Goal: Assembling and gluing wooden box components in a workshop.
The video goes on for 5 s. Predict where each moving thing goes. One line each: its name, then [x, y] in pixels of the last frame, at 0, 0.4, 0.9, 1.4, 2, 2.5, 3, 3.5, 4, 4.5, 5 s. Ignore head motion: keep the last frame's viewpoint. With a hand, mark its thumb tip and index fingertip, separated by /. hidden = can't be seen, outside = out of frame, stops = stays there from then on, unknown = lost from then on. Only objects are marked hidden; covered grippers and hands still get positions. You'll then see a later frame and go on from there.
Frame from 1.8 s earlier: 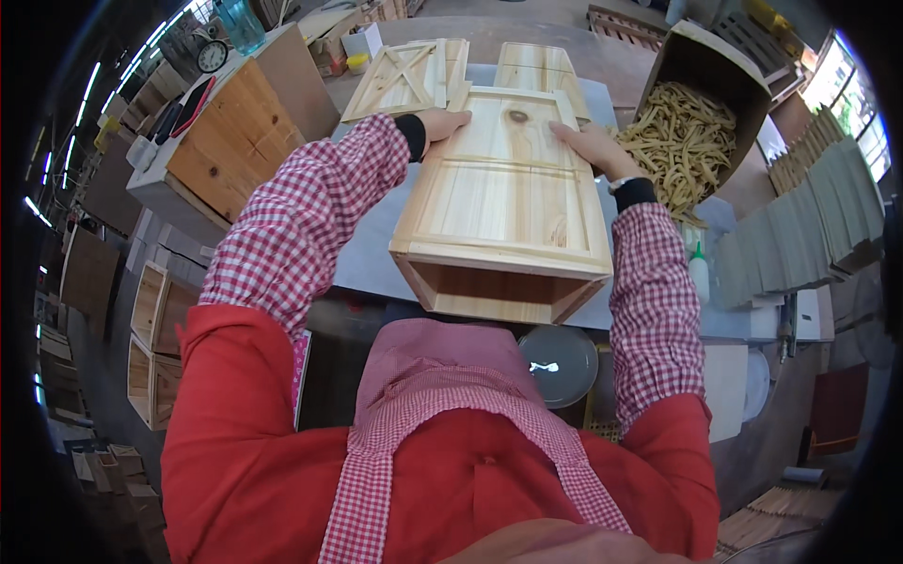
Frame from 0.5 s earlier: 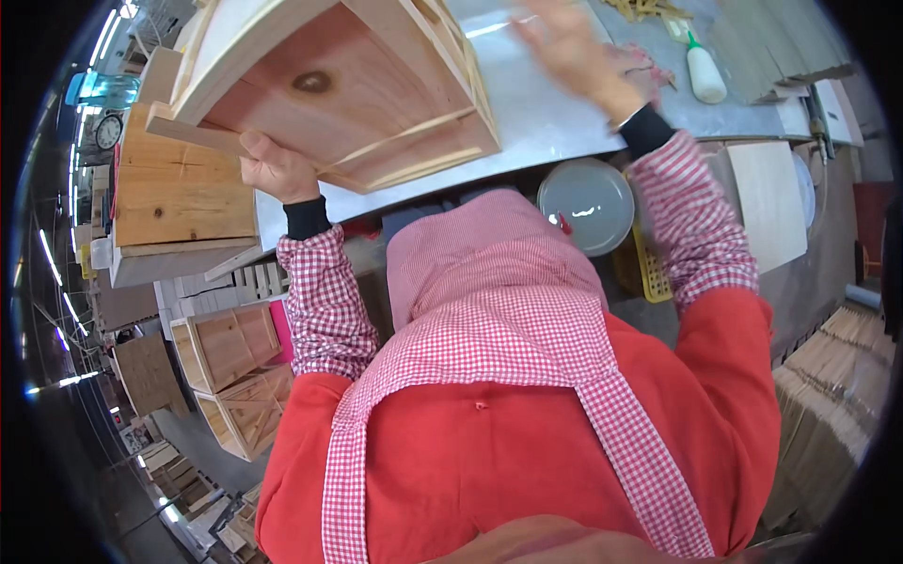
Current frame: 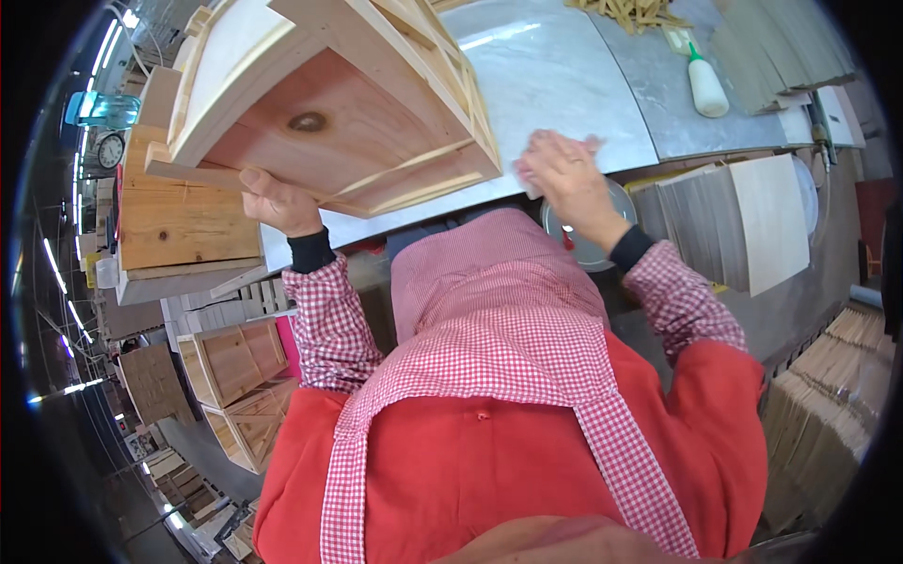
wooden box with cross-braced sides: [327, 106] [328, 84] [326, 81] [366, 109] [357, 120] [319, 144] [365, 85] [383, 61] [305, 24] [327, 47] [323, 42]
pink rag: [533, 172] [510, 36] [639, 74] [629, 81] stops
tan rubber band: [405, 166] [402, 167] [403, 163] [398, 161] [395, 161] [345, 195] [403, 137] [386, 169] hidden hidden hidden
left hand: [244, 175]/[270, 161] [250, 173]/[268, 151] [268, 159]/[273, 152] outside outside [147, 142]/[148, 123] [341, 105]/[352, 116] [162, 144]/[155, 125] [176, 142]/[186, 119] [237, 10]/[272, 10] [221, 15]/[259, 11]
right hand: [544, 169]/[535, 152] [499, 50]/[498, 39] [566, 46]/[569, 40] [460, 63]/[466, 85] [475, 55]/[477, 59] outside outside outside outside outside outside

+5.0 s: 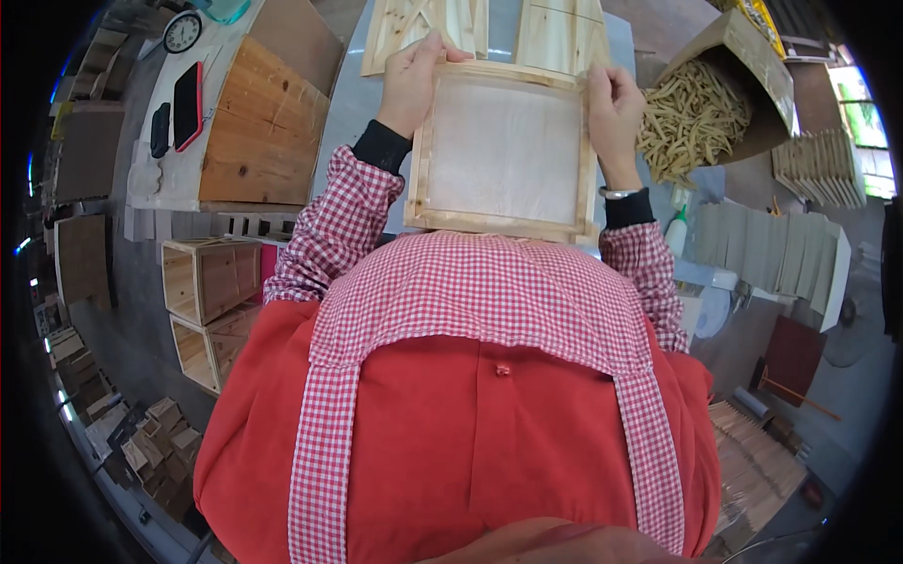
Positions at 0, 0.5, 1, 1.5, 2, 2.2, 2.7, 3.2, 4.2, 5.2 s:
wooden box with cross-braced sides: [505, 149] [476, 118] [480, 137] [485, 139] [438, 140] [434, 141] [430, 142] [450, 125] [468, 127] [468, 127]
tan rubber band: hidden hidden hidden hidden hidden hidden hidden [693, 97] [465, 24] [489, 178]
left hand: [433, 38]/[462, 61] [347, 82]/[383, 79] [370, 46]/[397, 45] [420, 28]/[445, 51] [375, 29]/[392, 48] [350, 34]/[375, 53] [343, 34]/[367, 55] [374, 23]/[397, 42] [357, 69]/[336, 74] [370, 191]/[344, 186]
right hand: [596, 71]/[594, 79] [594, 101]/[585, 103] [585, 67]/[580, 82] [582, 66]/[578, 79] [538, 46]/[533, 51] [584, 68]/[582, 67] [663, 127]/[666, 130] [716, 78]/[718, 88] [578, 63]/[611, 71] [566, 209]/[583, 187]

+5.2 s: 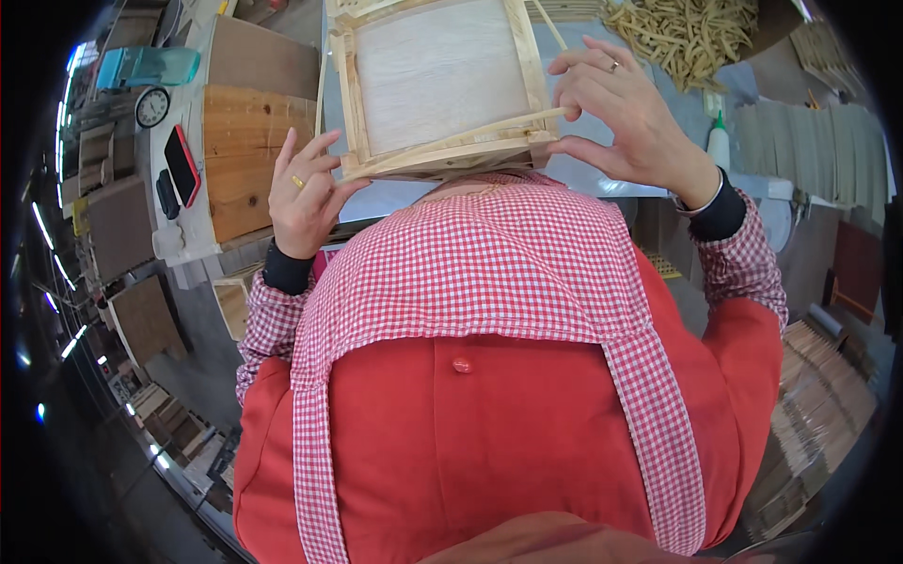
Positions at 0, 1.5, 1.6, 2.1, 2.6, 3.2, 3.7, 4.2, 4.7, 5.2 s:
wooden box with cross-braced sides: [440, 82] [413, 96] [418, 95] [441, 79] [425, 100] [451, 85] [431, 116] [409, 114] [359, 151] [339, 187]
pink rag: [661, 129] [661, 129] [661, 129] [661, 129] [661, 129] [661, 129] [661, 129] [661, 129] [598, 101] [490, 133]
tan rubber band: [473, 133] [523, 69] [526, 65] [536, 51] [521, 51] hidden hidden hidden hidden hidden
left hand: [362, 181]/[333, 186] [352, 152]/[366, 145] [360, 156]/[362, 147] [367, 93]/[387, 93] [340, 97]/[359, 88] [336, 56]/[363, 50] [330, 89]/[345, 68] [312, 115]/[319, 97] [280, 202]/[282, 193] [262, 245]/[269, 239]
right hand: [570, 143]/[579, 113] [532, 96]/[535, 103] [535, 94]/[541, 101] [539, 65]/[541, 53] [546, 88]/[540, 82] [552, 114]/[552, 95] [519, 74]/[521, 37] [503, 87]/[500, 60] [582, 116]/[579, 95] [498, 158]/[471, 144]

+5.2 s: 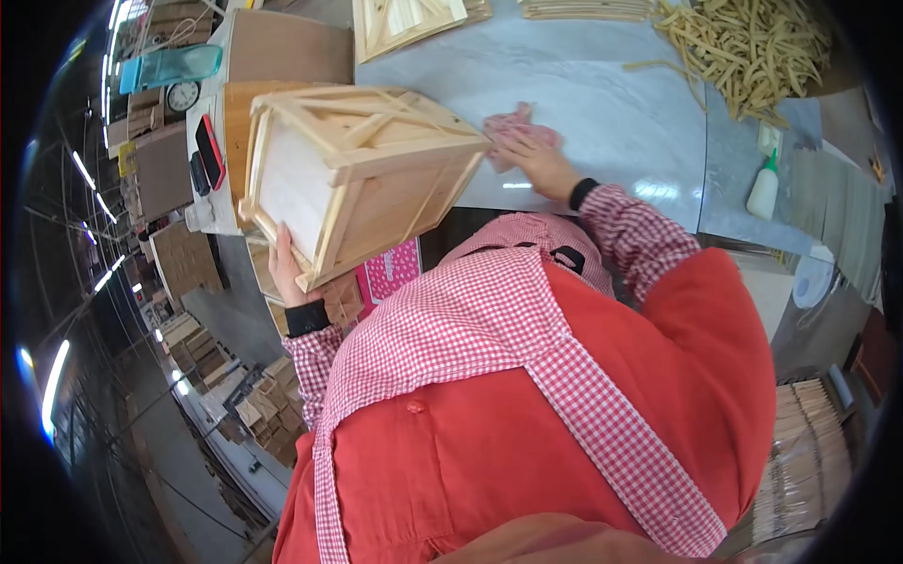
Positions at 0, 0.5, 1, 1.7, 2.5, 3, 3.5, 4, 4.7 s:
wooden box with cross-braced sides: [360, 176] [365, 168] [365, 154] [421, 155] [541, 81] [670, 91] [487, 132] [480, 134] [430, 213]
pink rag: [519, 137] [592, 111] [724, 212] [713, 239] [713, 239] [713, 239] [713, 239] [713, 239] [723, 223]
left hand: [279, 228]/[289, 220] [279, 213]/[291, 209] [287, 193]/[293, 186] [319, 125]/[342, 104] [452, 100]/[466, 79] [532, 42]/[545, 8] [296, 146]/[359, 84] [332, 154]/[352, 121] [518, 289]/[570, 245]
right hand: [527, 161]/[500, 144] [588, 136]/[582, 115] [699, 195]/[712, 182] [500, 118]/[514, 72] [619, 124]/[630, 100] [537, 50]/[528, 24] [693, 301]/[699, 215] [639, 200]/[622, 172] [713, 196]/[726, 189]

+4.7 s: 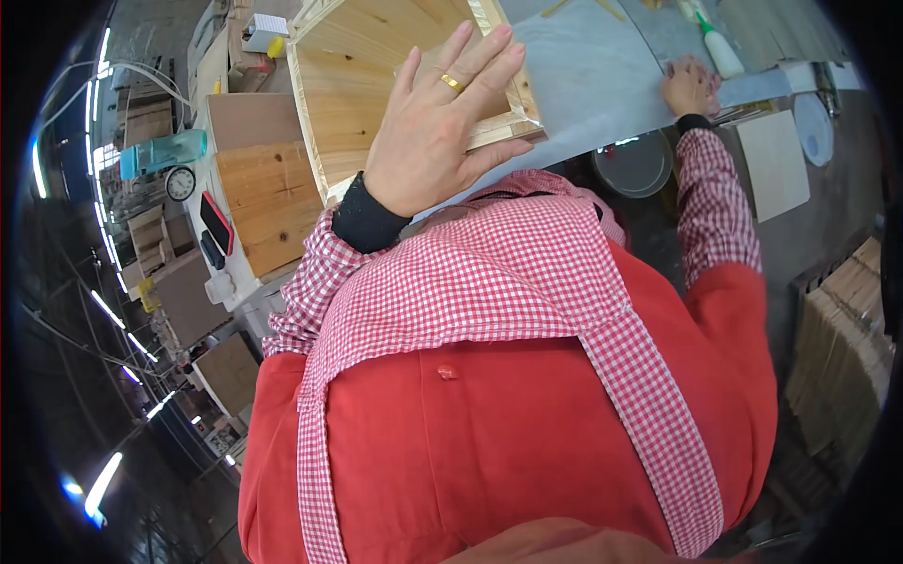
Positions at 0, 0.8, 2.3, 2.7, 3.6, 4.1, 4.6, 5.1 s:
wooden box with cross-braced sides: [402, 92] [409, 87] [401, 69] [414, 78] [450, 89] stops
pink rag: [694, 85] [552, 108] [578, 111] [606, 139] [553, 143] [568, 127] [557, 159] [554, 136]
left hand: [521, 150]/[527, 55] [517, 135]/[523, 43] [513, 128]/[514, 42] [515, 131]/[514, 41] [509, 121]/[517, 41] stops
right hand: [673, 70]/[679, 59] [559, 128]/[566, 102] [552, 96]/[549, 89] [606, 109]/[606, 97] [554, 130]/[554, 126] [560, 127]/[559, 126] [561, 123]/[558, 122] [540, 112]/[546, 109]

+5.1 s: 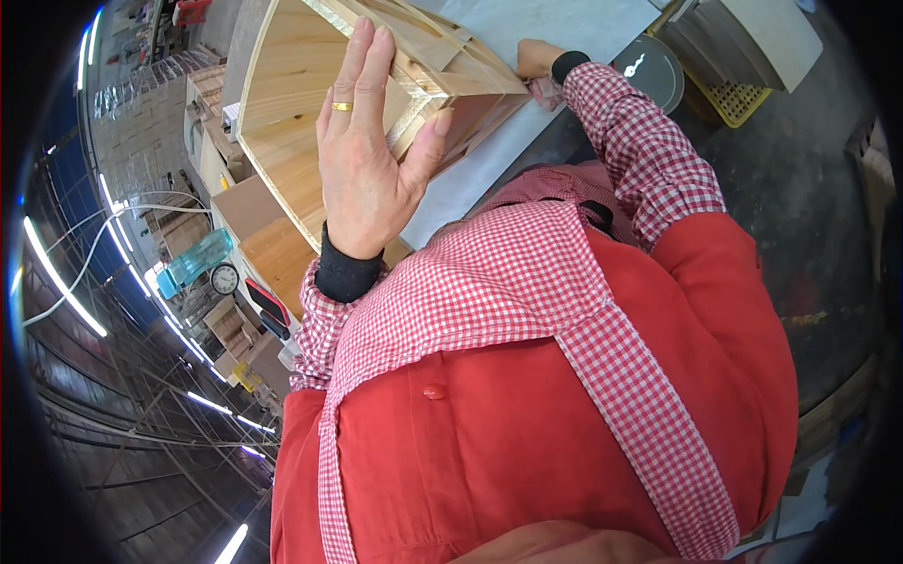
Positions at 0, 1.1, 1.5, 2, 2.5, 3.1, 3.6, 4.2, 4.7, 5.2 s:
wooden box with cross-braced sides: [367, 110] [337, 110] [329, 104] [366, 115] [347, 97] [325, 121] [339, 103] [361, 91] [365, 97] [338, 107]
pink rag: [545, 92] [589, 73] outside outside outside outside outside outside outside hidden
left hand: [440, 114]/[386, 31] [449, 119]/[386, 33] [451, 124]/[392, 34] [456, 130]/[394, 35] [457, 130]/[391, 37] [468, 113]/[403, 25] [473, 98]/[408, 32] [302, 125]/[259, 118] [301, 130]/[253, 114] [321, 92]/[301, 90]
right hand: [520, 75]/[525, 68] [575, 59]/[578, 57] outside [522, 78]/[532, 87] [535, 84]/[538, 77] [467, 74]/[480, 63] [504, 48]/[495, 42] outside outside [370, 208]/[327, 224]

